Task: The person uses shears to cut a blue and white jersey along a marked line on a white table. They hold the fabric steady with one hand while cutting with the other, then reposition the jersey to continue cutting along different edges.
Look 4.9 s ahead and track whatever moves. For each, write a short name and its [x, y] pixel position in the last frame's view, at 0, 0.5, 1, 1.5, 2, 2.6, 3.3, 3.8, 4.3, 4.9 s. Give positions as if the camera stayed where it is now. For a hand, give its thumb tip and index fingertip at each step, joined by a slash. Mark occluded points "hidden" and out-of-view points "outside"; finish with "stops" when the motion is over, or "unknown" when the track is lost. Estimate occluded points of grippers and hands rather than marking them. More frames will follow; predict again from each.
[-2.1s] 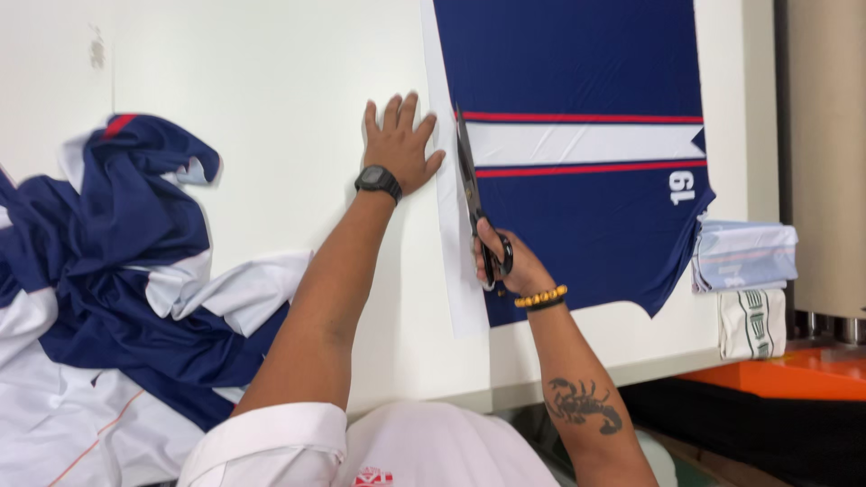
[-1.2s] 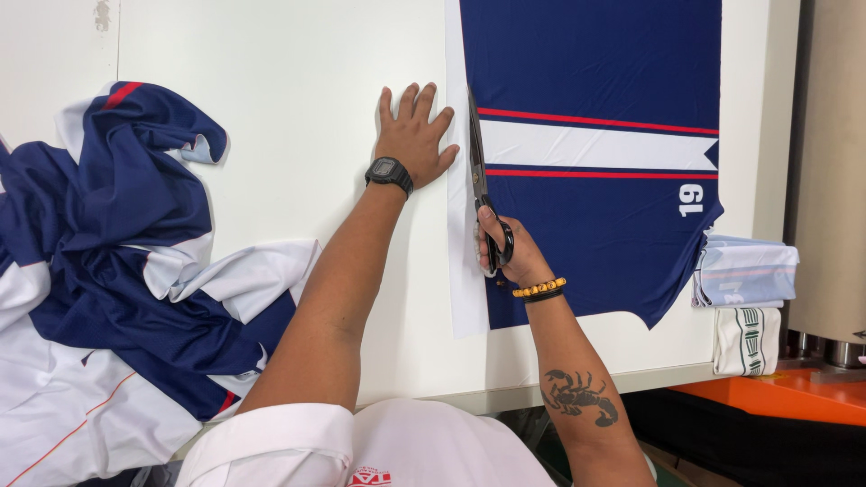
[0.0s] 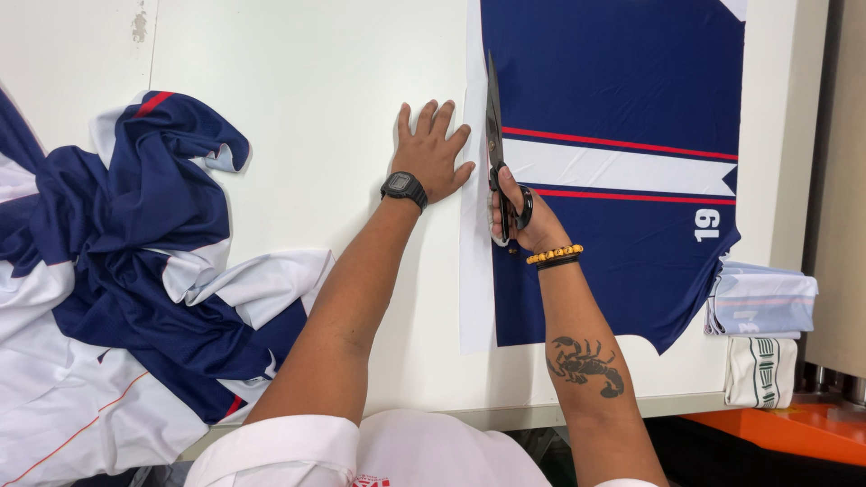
black-handled fabric shears: [498, 154] [491, 154] [484, 136] [480, 130] [477, 97] [475, 90] [473, 62] [471, 33] [466, 7] [508, 183]
blue and white number 19 jersey panel: [612, 162] [612, 159] [605, 161] [605, 156] [602, 148] [600, 145] [597, 139] [600, 140] [604, 135] [566, 131]
left hand: [467, 167]/[464, 130] [468, 163]/[459, 121] [457, 113]/[455, 76] [457, 106]/[456, 71] [454, 103]/[452, 68] [453, 99]/[450, 64] [450, 94]/[448, 57] [447, 94]/[444, 59] [446, 87]/[443, 49] [436, 127]/[428, 81]
right hand: [504, 165]/[495, 201] [486, 167]/[492, 197] [493, 149]/[485, 188] [477, 144]/[481, 179] [485, 106]/[481, 147] [474, 98]/[480, 140] [468, 70]/[478, 108] [476, 37]/[479, 85] [474, 5]/[477, 55] [483, 230]/[509, 217]

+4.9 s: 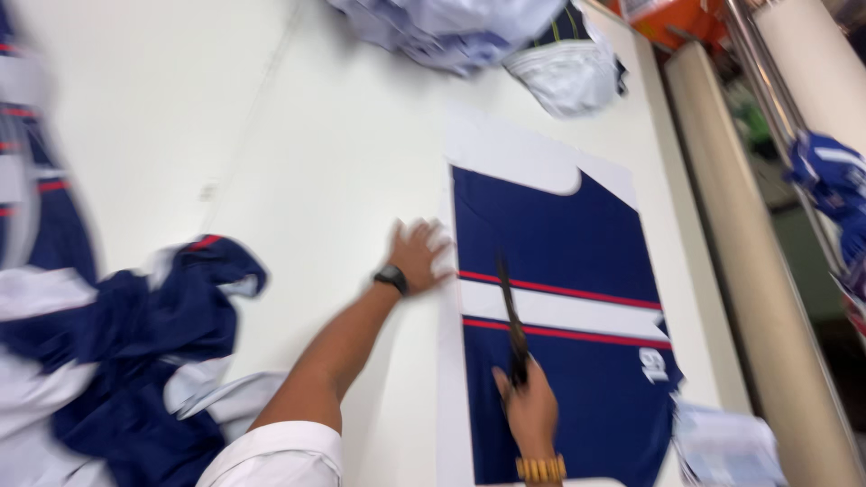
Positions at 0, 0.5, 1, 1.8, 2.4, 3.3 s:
black-handled fabric shears: [516, 331] hidden hidden outside outside [636, 373]
blue and white number 19 jersey panel: [558, 300] [568, 272] [641, 384] [625, 376] [588, 337] [531, 235]
left hand: [461, 281]/[457, 249] [458, 400]/[458, 391] [389, 289]/[372, 271] [414, 344]/[412, 309] [429, 319]/[401, 305] [459, 124]/[444, 98]

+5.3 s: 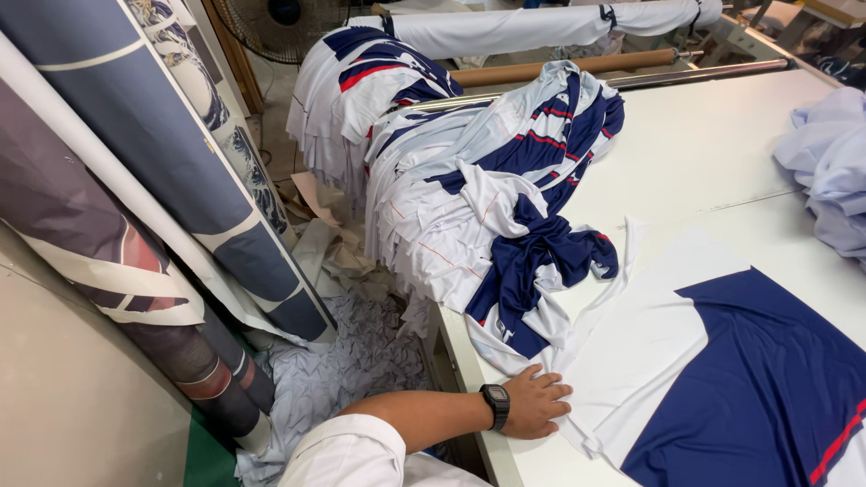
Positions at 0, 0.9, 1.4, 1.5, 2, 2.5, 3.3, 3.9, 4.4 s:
black-handled fabric shears: hidden [666, 461] [671, 482] [674, 486] outside outside outside outside outside
blue and white number 19 jersey panel: [758, 386] [727, 400] [738, 421] [741, 423] [734, 437] [704, 426] [729, 478] outside [704, 486]
left hand: [552, 427]/[565, 407] [525, 416]/[540, 389] [520, 421]/[534, 394] [519, 422]/[531, 394] [516, 424]/[533, 393] outside/[600, 466] [544, 407]/[568, 372] [561, 472]/[586, 450] [552, 482]/[576, 467]

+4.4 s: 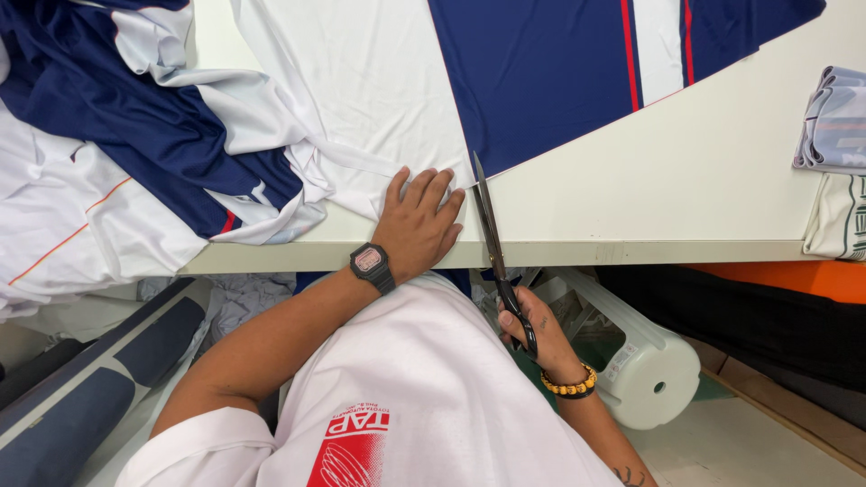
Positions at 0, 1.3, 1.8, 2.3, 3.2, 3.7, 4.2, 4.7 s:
black-handled fabric shears: [497, 260] [487, 237] [486, 230] [485, 230] [478, 205] [473, 195] [468, 175] [467, 166]
blue and white number 19 jersey panel: [568, 61] [554, 43] [553, 41] [555, 41] [546, 25] [538, 20] [544, 0] outside
left hand: [454, 228]/[458, 193] [453, 232]/[456, 196] [452, 234]/[452, 198] [453, 234]/[452, 198] [451, 235]/[449, 198] [439, 171]/[408, 114] [429, 165]/[391, 103] [427, 163]/[389, 100]
right hand: [499, 312]/[499, 311] [491, 282]/[493, 292] [494, 276]/[492, 287] [489, 273]/[496, 292] [482, 241]/[487, 263] [481, 229]/[486, 255] [472, 205]/[476, 233] [469, 202]/[476, 226]

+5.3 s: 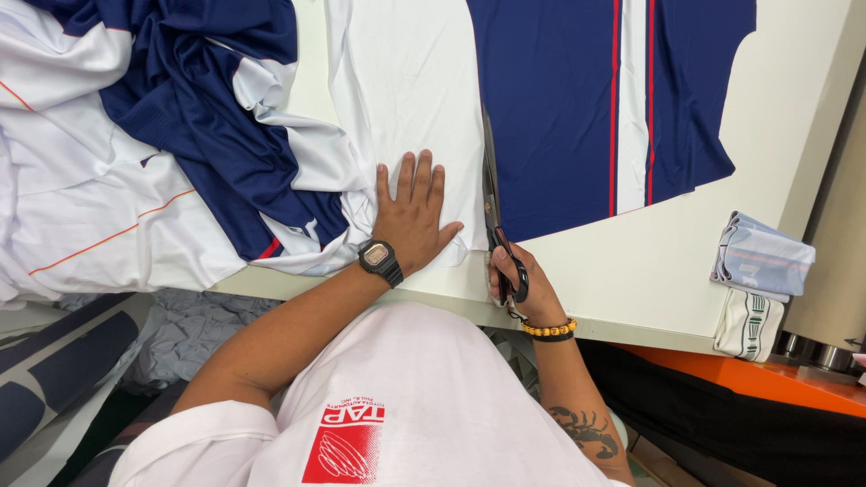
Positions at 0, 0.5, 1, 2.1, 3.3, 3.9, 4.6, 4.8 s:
black-handled fabric shears: [494, 216] [491, 200] [490, 181] [489, 155] [482, 125] [489, 126] [477, 106] [472, 87]
blue and white number 19 jersey panel: [589, 106] [587, 97] [585, 86] [591, 67] [595, 53] [596, 49] [585, 24] [587, 22]
left hand: [459, 226]/[438, 167] [458, 225]/[436, 166] [457, 225]/[434, 165] [456, 227]/[432, 165] [452, 227]/[429, 167] [449, 227]/[425, 167] [425, 207]/[398, 146] [435, 166]/[388, 112]
right hand: [496, 244]/[493, 269] [495, 232]/[490, 257] [499, 211]/[488, 234] [499, 182]/[492, 211] [492, 146]/[487, 182] [492, 149]/[501, 179] [479, 122]/[495, 147] [484, 100]/[491, 138]

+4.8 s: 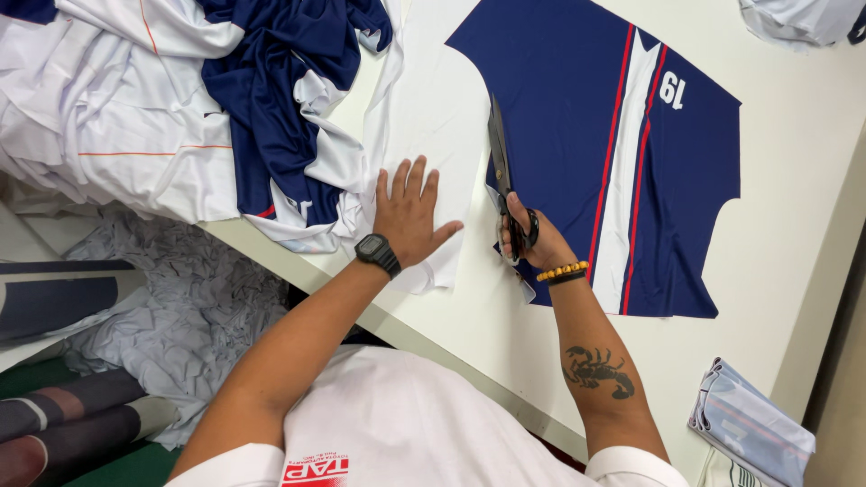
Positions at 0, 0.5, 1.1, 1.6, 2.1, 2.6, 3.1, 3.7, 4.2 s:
black-handled fabric shears: [503, 181] [511, 168] [523, 161] [531, 139] [534, 133] [543, 135] [544, 122] [543, 119] [551, 121]
blue and white number 19 jersey panel: [606, 165] [618, 161] [629, 149] [631, 141] [628, 132] [630, 131] [627, 126] [624, 120] [623, 116]
left hand: [453, 232]/[429, 176] [447, 225]/[421, 172] [448, 219]/[421, 166] stops
right hand: [511, 194]/[505, 226] [514, 179]/[514, 210] [527, 178]/[534, 203] [542, 151]/[541, 183] [541, 153]/[554, 181] [551, 157]/[565, 177] [560, 136]/[562, 167] [560, 140]/[572, 162] [569, 144]/[588, 158]

